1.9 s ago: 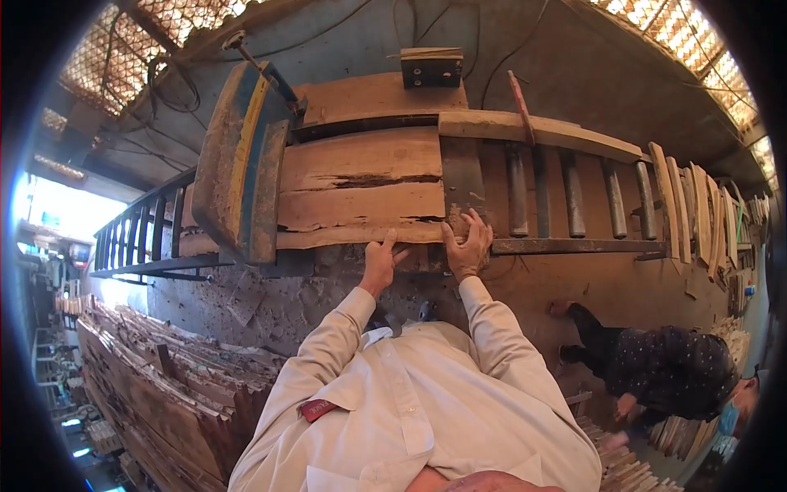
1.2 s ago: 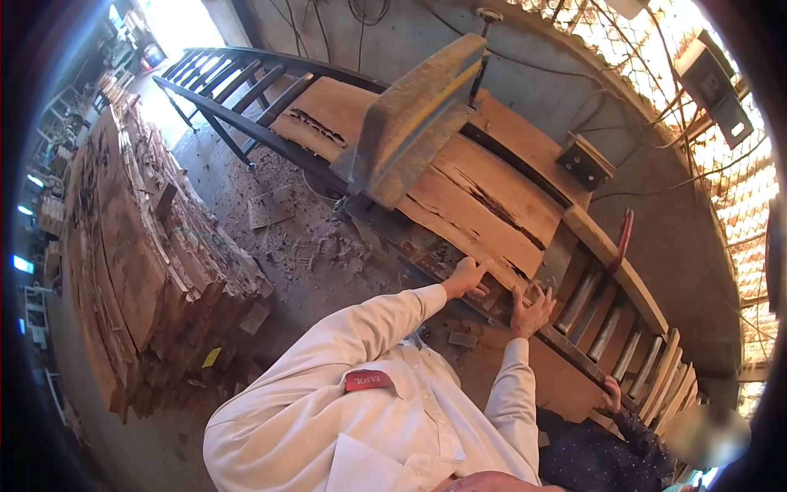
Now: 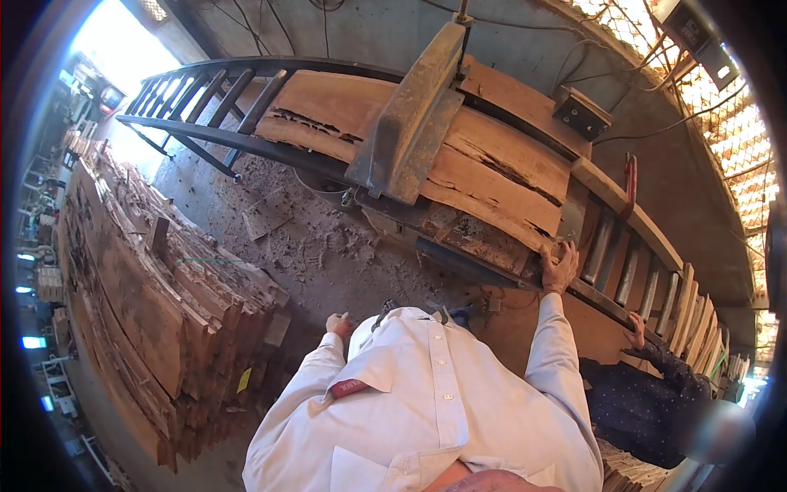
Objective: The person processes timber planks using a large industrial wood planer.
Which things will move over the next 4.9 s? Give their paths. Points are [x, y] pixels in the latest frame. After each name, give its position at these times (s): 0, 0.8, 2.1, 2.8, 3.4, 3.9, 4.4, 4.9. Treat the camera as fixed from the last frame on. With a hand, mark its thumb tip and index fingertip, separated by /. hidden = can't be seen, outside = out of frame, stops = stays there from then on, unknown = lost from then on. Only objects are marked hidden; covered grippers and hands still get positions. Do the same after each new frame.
short cracked plank: [498, 178] [499, 180] [503, 179] [501, 177] [531, 243] [586, 256] [616, 319] [616, 319]
short smooth plank: hidden hidden hidden [325, 107] [322, 118] [422, 186] [464, 219] [467, 228]
left hand: [348, 311]/[350, 318] [346, 316]/[345, 323] [327, 255]/[330, 260] [318, 141]/[326, 147] [327, 148]/[332, 149] [376, 211]/[381, 212] [424, 247]/[432, 249] [391, 234]/[397, 230]
right hand: [542, 247]/[567, 242] [543, 247]/[571, 243] [513, 247]/[500, 244] [504, 213]/[501, 208] [559, 295]/[554, 290] [606, 287]/[611, 283] [507, 269]/[503, 272] [527, 285]/[521, 284]

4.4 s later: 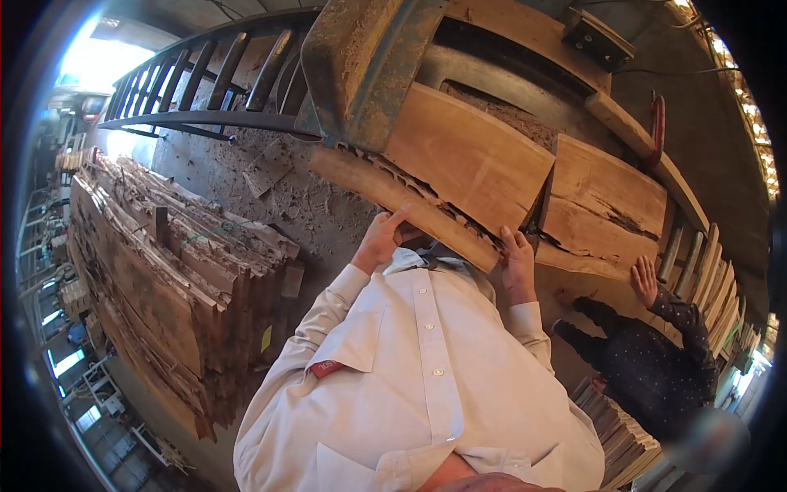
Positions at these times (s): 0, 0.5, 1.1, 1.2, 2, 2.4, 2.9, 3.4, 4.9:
short smooth plank: [457, 166] [460, 177] [490, 181] [500, 179] [506, 168] stops
rotten wood edge offcut: hidden hidden hidden hidden [480, 250] [467, 236] [411, 262] [363, 315] hidden
left hand: [407, 208]/[418, 207] [367, 197]/[377, 189] [398, 201]/[401, 189] [403, 201]/[405, 187] [398, 219]/[406, 202] [378, 220]/[381, 194] [296, 257]/[338, 217] [363, 290]/[371, 281] [400, 266]/[400, 258]
right hand: [507, 227]/[503, 228] [530, 245]/[524, 242] [561, 281]/[556, 269] [569, 283]/[566, 269] [560, 298]/[561, 284] [556, 290]/[558, 272] [543, 302]/[542, 277] [387, 356]/[368, 356] [570, 250]/[567, 245]

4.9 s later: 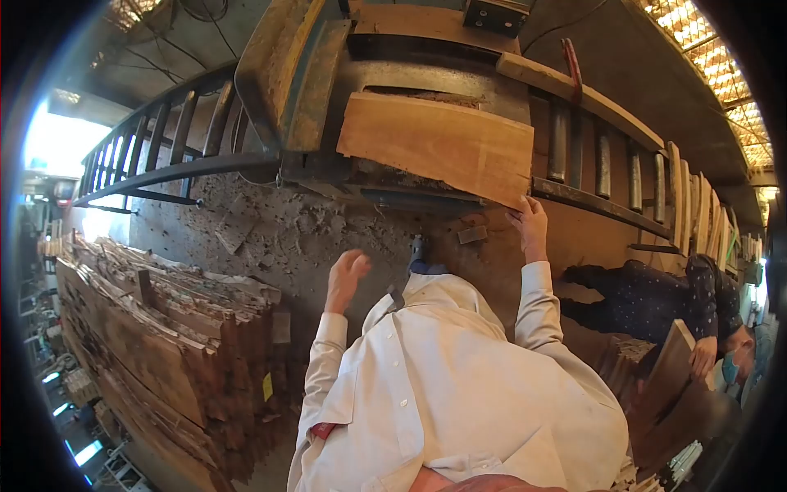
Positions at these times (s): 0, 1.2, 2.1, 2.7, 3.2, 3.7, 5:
short smooth plank: [439, 144] [437, 136] [417, 79] stops
left hand: [363, 258]/[363, 253] [421, 145]/[427, 149] [394, 91]/[399, 94] [395, 88]/[399, 97] [398, 91]/[401, 101] [399, 92]/[405, 102] [341, 273]/[341, 279]
right hand: [523, 197]/[520, 196] [526, 184]/[518, 185] [491, 117]/[504, 111] [485, 115]/[500, 109] [489, 116]/[501, 109] [486, 112]/[505, 106] [478, 113]/[504, 104]

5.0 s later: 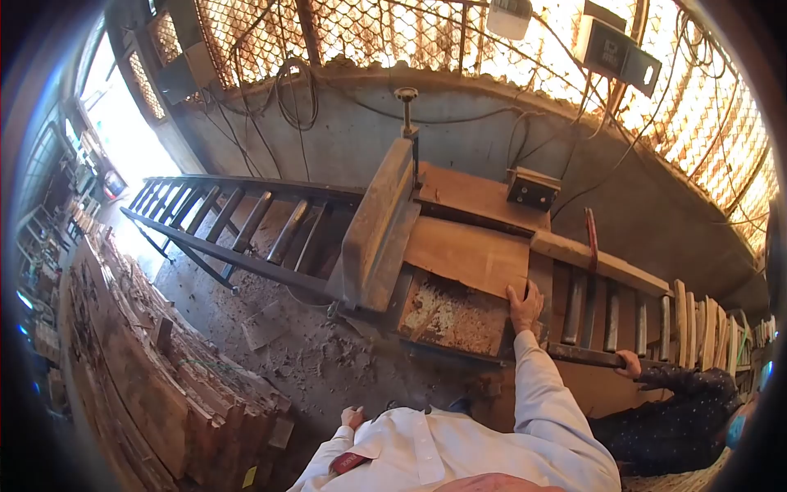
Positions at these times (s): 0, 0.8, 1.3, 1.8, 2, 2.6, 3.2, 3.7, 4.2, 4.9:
short smooth plank: [467, 256] [472, 255] [492, 258] [478, 255] [475, 255] [542, 309] [550, 311] [550, 311] hidden hidden
left hand: [364, 405]/[361, 410] [360, 417]/[351, 420] [400, 385]/[389, 384] [373, 395]/[369, 400] [370, 416]/[363, 419] [366, 416]/[364, 421] [359, 413]/[358, 418] [336, 456]/[337, 460] [345, 473]/[351, 475] outside
right hand: [509, 289]/[531, 281] [511, 289]/[529, 281] [528, 293]/[532, 292] [476, 279]/[468, 279] [472, 273]/[469, 271] [573, 334]/[567, 329] [365, 426]/[339, 426] [177, 486]/outside [142, 458]/outside [225, 454]/[227, 456]

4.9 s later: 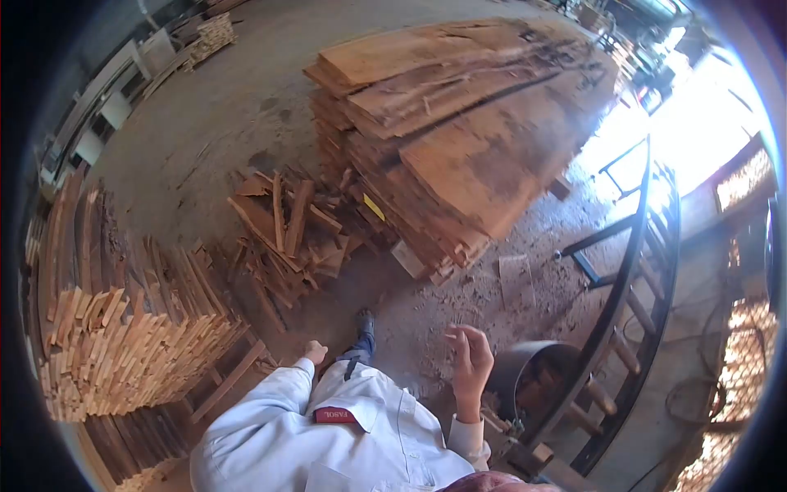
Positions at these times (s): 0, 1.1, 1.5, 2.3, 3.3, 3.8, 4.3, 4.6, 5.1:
long timber slab with holes: [424, 52] [424, 52] [424, 52] [439, 49] [447, 42] [454, 51] [519, 85] [529, 97] [529, 96]
left hand: [327, 347]/[321, 350] [306, 221]/[299, 222] [310, 96]/[304, 100] [339, 50]/[329, 49] [346, 44]/[336, 45] [352, 50]/[342, 53] [433, 102]/[421, 98] [445, 114]/[435, 106] [443, 112]/[436, 100]
right hand: [462, 335]/[457, 330] [483, 178]/[483, 178] [487, 179]/[488, 178] [487, 176]/[488, 179] [484, 172]/[487, 177] [484, 173]/[488, 178] [512, 181]/[515, 184] [510, 185]/[511, 189] [509, 183]/[509, 188]

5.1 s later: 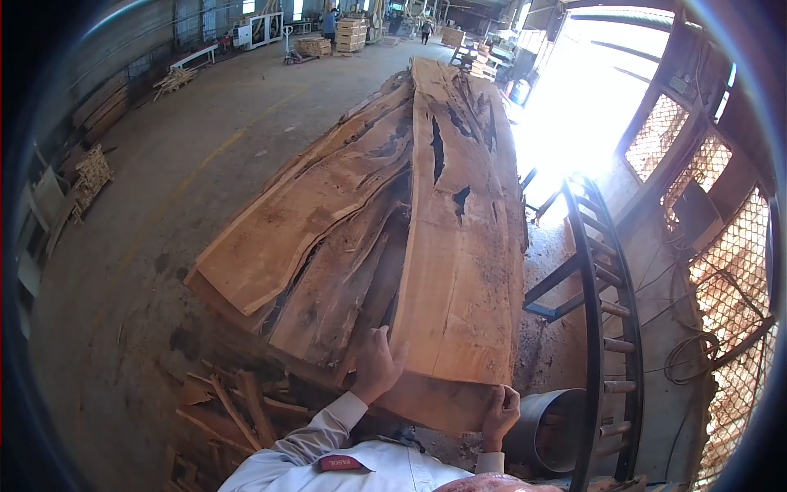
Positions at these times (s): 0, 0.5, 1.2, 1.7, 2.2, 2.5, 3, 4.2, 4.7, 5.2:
thin bark strip: [371, 271] [371, 271] [371, 271] [371, 271] [371, 271] [371, 271] [371, 271] [223, 327] hidden hidden
left hand: [405, 345]/[387, 327] [403, 343]/[387, 325] [404, 343]/[388, 325] [405, 343]/[388, 326] [400, 346]/[382, 329] [400, 347]/[380, 324] [400, 349]/[382, 327] [189, 407]/[195, 407] [286, 458]/[286, 455] [274, 309]/[266, 301]

